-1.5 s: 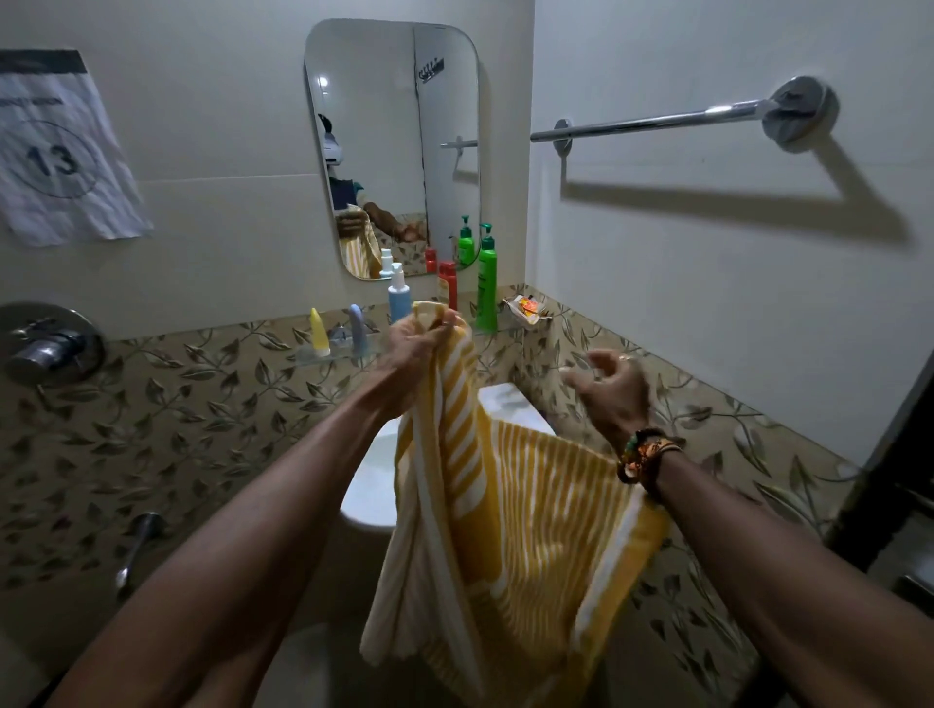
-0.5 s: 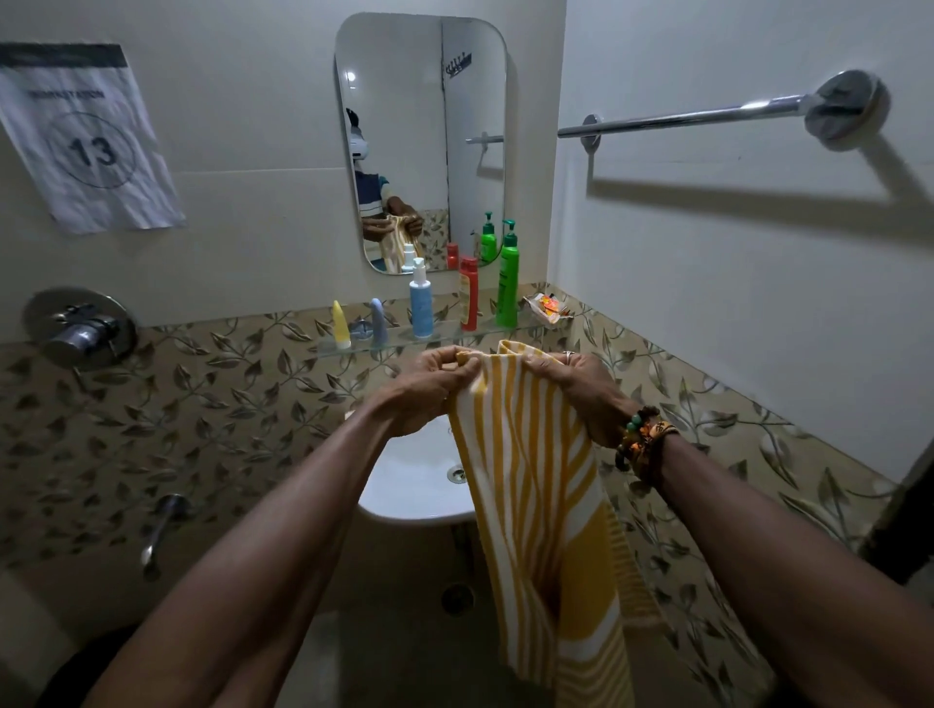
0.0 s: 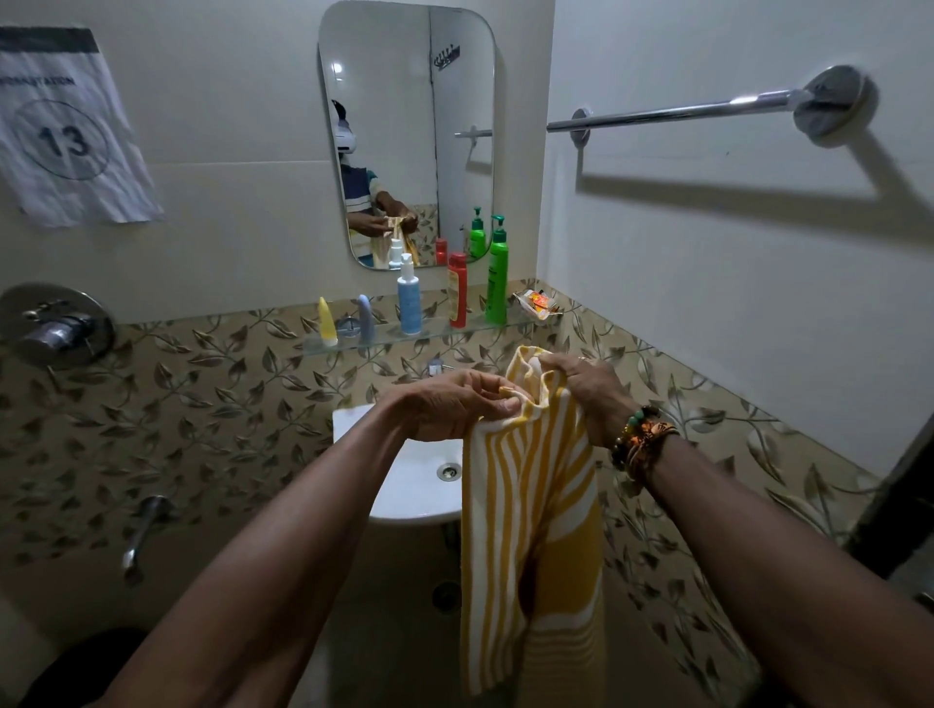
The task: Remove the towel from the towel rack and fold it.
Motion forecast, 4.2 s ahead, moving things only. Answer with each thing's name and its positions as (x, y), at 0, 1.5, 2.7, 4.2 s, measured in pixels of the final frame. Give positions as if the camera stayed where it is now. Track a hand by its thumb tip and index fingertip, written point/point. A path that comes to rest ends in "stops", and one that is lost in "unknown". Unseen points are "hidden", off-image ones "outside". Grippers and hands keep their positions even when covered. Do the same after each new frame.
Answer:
yellow and white striped towel: (533, 526) (485, 517) (517, 511) (531, 510)
left hand: (514, 404)/(529, 405) (499, 339)/(490, 341) (510, 431)/(492, 409) (466, 483)/(450, 478)
right hand: (538, 364)/(532, 377) (499, 358)/(498, 363) (607, 284)/(605, 306) (654, 296)/(657, 301)

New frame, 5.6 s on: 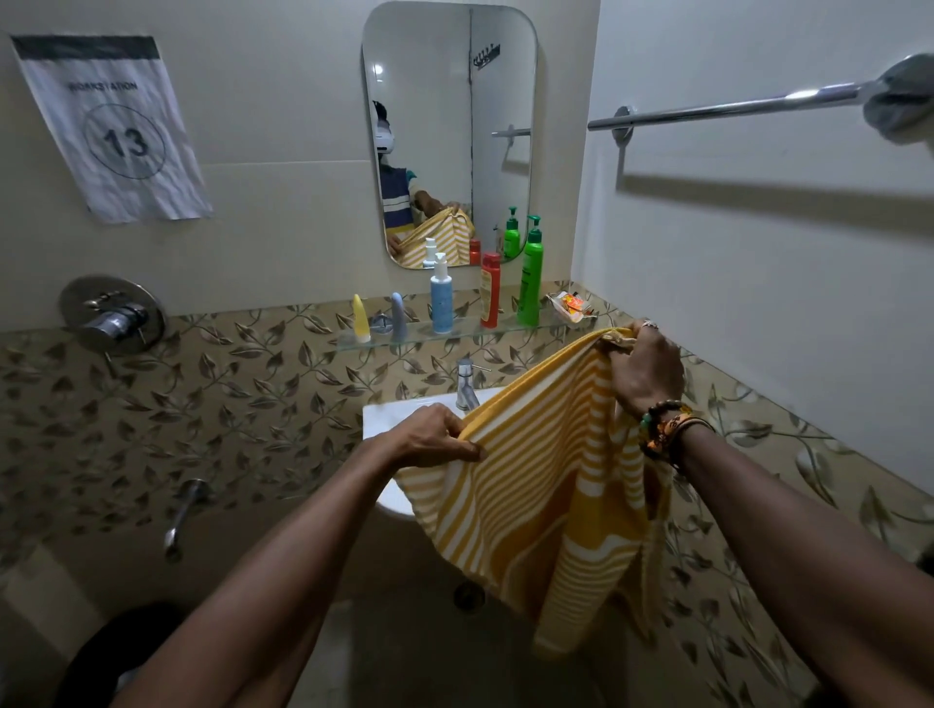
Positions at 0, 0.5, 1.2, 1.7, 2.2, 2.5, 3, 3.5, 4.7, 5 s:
yellow and white striped towel: (552, 489) (573, 483) (566, 496) (559, 500) (507, 535) (485, 535) (538, 502) (548, 520) (502, 546) (520, 510)
left hand: (485, 450)/(479, 449) (467, 427)/(456, 437) (428, 379)/(420, 370) (427, 352)/(421, 354) (549, 359)/(538, 351) (529, 350)/(511, 347) (502, 394)/(500, 399) (533, 392)/(514, 404) (520, 410)/(507, 398) (494, 435)/(482, 413)
right hand: (619, 343)/(620, 334) (682, 338)/(697, 338) (688, 352)/(695, 346) (684, 359)/(691, 364) (546, 398)/(543, 377) (511, 376)/(511, 382) (548, 310)/(546, 307) (621, 305)/(619, 305) (528, 388)/(543, 401) (581, 353)/(583, 368)

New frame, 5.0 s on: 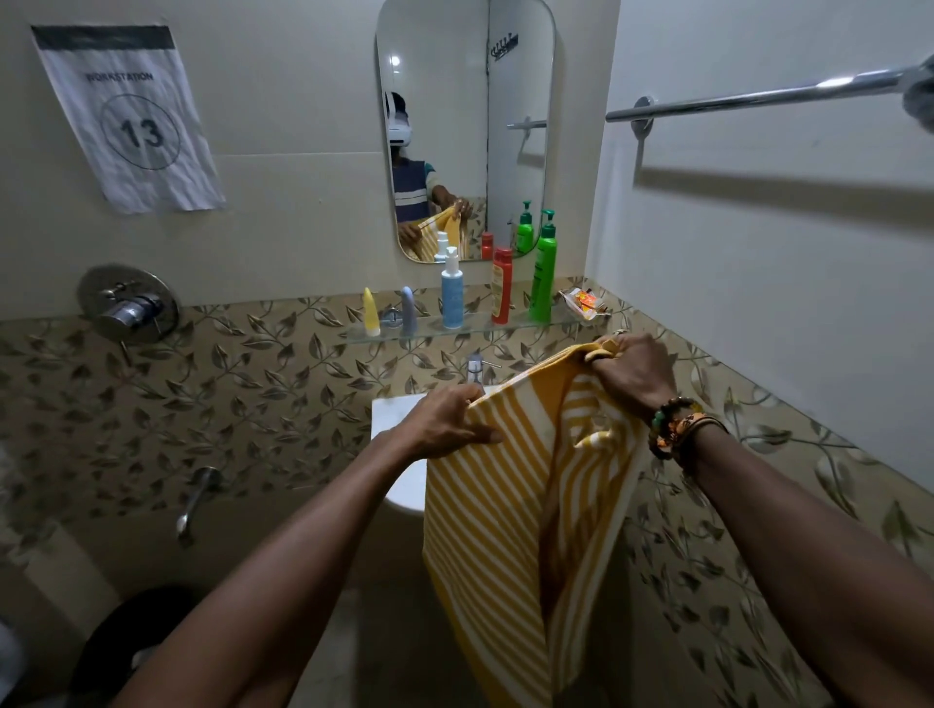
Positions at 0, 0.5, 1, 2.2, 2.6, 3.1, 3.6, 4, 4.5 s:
yellow and white striped towel: (525, 511) (555, 486) (564, 496) (522, 564) (517, 530) (520, 524) (510, 536) (519, 505) (557, 489)
left hand: (500, 434)/(489, 411) (447, 448)/(432, 427) (438, 428)/(426, 422) (495, 374)/(507, 364) (526, 368)/(533, 348) (525, 367)/(532, 362) (527, 354)/(521, 349) (519, 384)/(515, 382) (516, 456)/(503, 475)
right hand: (592, 352)/(594, 368) (690, 352)/(689, 358) (707, 362)/(709, 368) (584, 366)/(582, 374) (539, 352)/(531, 365) (536, 357)/(543, 359) (521, 368)/(519, 360) (571, 323)/(565, 314) (631, 309)/(628, 305)

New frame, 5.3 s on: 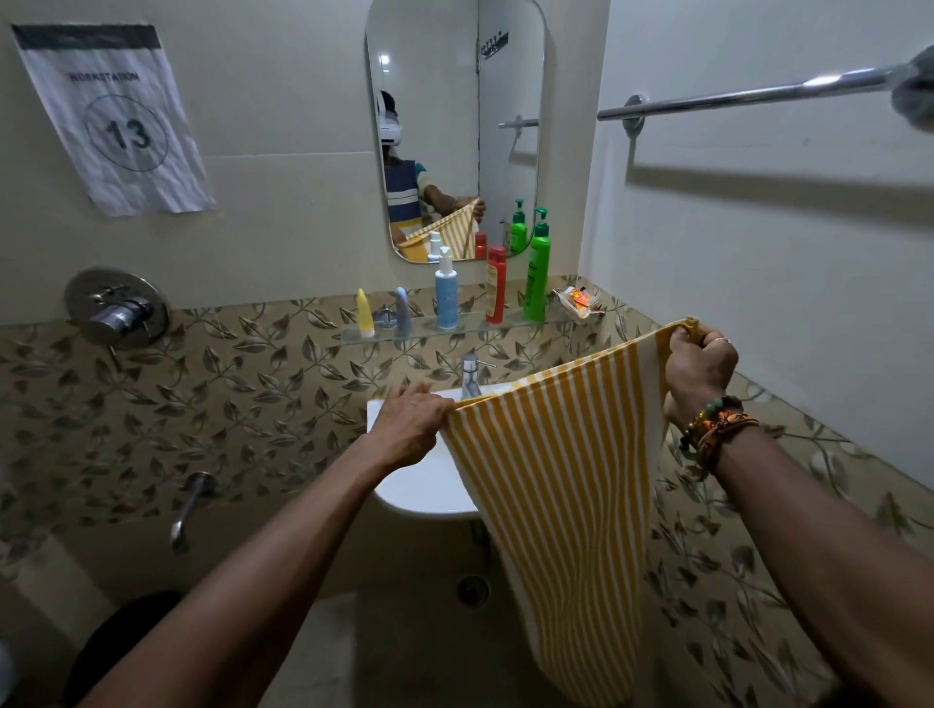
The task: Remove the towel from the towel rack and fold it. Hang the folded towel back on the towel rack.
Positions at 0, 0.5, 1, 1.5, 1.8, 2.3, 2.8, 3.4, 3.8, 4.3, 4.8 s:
yellow and white striped towel: (569, 504) (563, 498) (538, 505) (563, 503) (606, 467) (617, 400) (611, 362) (650, 305) (662, 280) (658, 284) (650, 208)
left hand: (433, 411)/(449, 415) (437, 425)/(444, 423) (441, 376)/(429, 383) (479, 327)/(479, 312) (500, 287)/(491, 288) (540, 256)/(532, 266) (575, 219)/(589, 223) (594, 158)/(594, 148) (602, 144)/(600, 127) (635, 101)/(634, 110) (601, 64)/(598, 57)
right hand: (681, 328)/(684, 324) (668, 334)/(668, 325) (719, 341)/(723, 329) (799, 329)/(813, 322) (826, 284)/(850, 275) (842, 243)/(887, 234) (863, 192)/(867, 189) (893, 88)/(894, 77) outside outside outside

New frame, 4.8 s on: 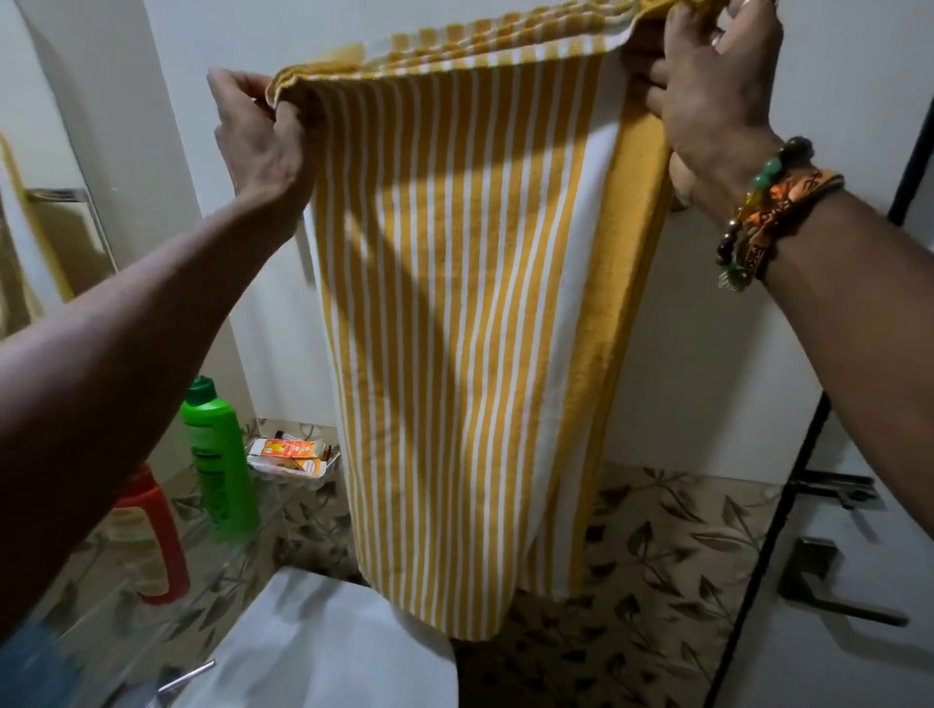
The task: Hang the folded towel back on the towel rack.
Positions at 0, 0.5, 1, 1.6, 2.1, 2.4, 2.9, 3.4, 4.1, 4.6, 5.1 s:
yellow and white striped towel: (474, 328) (471, 354) (464, 381) (464, 374) (466, 376) (466, 378) (467, 378) (476, 368) (467, 375) (468, 347) (461, 367)
left hand: (274, 107)/(268, 93) (325, 145)/(299, 120) (376, 144)/(346, 165) (366, 134)/(350, 173) (379, 185)/(349, 180) (385, 174)/(356, 174) (379, 134)/(355, 171) (397, 207)/(364, 170) (380, 166)/(362, 171) (398, 144)/(355, 201) (401, 228)/(371, 184)
right hand: (686, 3)/outside (620, 93)/(620, 80) (568, 131)/(596, 125) (559, 134)/(606, 149) (535, 143)/(589, 135) (539, 176)/(602, 178) (549, 122)/(589, 149) (535, 185)/(579, 150) (529, 137)/(576, 140) (550, 136)/(593, 189) (527, 177)/(567, 166)

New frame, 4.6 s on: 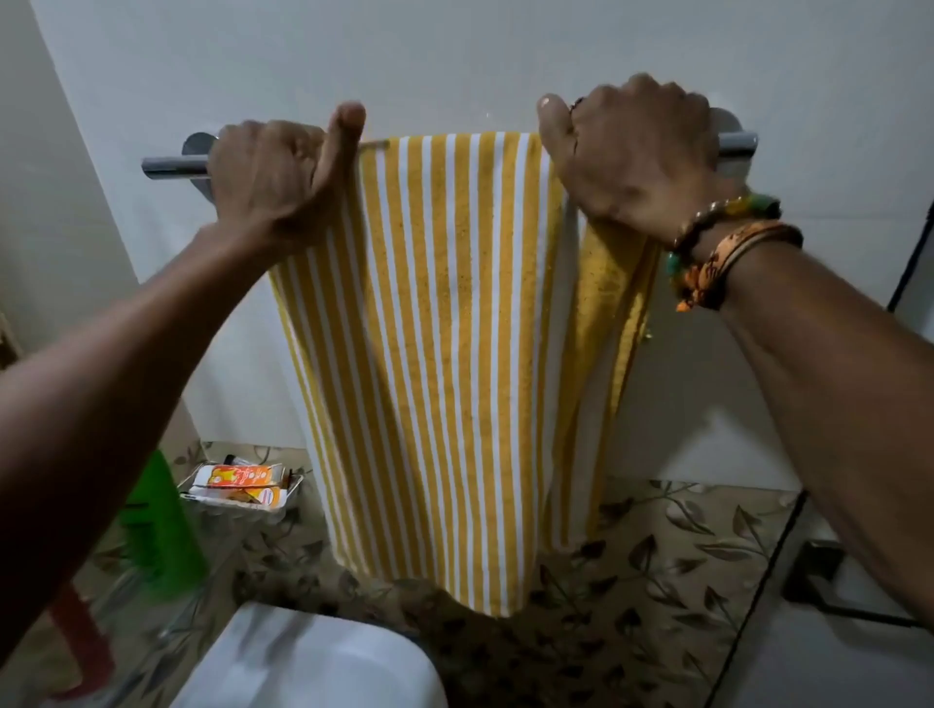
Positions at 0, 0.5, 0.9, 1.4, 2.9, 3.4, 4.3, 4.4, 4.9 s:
yellow and white striped towel: (452, 365) (446, 391) (450, 360) (441, 385) (453, 380) (448, 364) (440, 381) (436, 376) (419, 380)
left hand: (350, 101)/(299, 179) (359, 212)/(318, 156) (354, 174)/(327, 140) (345, 148)/(314, 126) (306, 328)/(294, 352) (259, 247)/(271, 272) (269, 241)/(244, 227) (259, 220)/(238, 217) (262, 222)/(274, 229)
right hand: (549, 89)/(602, 160) (523, 142)/(570, 129) (513, 150)/(560, 142) (580, 107)/(624, 81) (739, 601)/(733, 596) (596, 298)/(651, 275) (613, 233)/(646, 200) (613, 226)/(631, 198) (623, 215)/(614, 220)

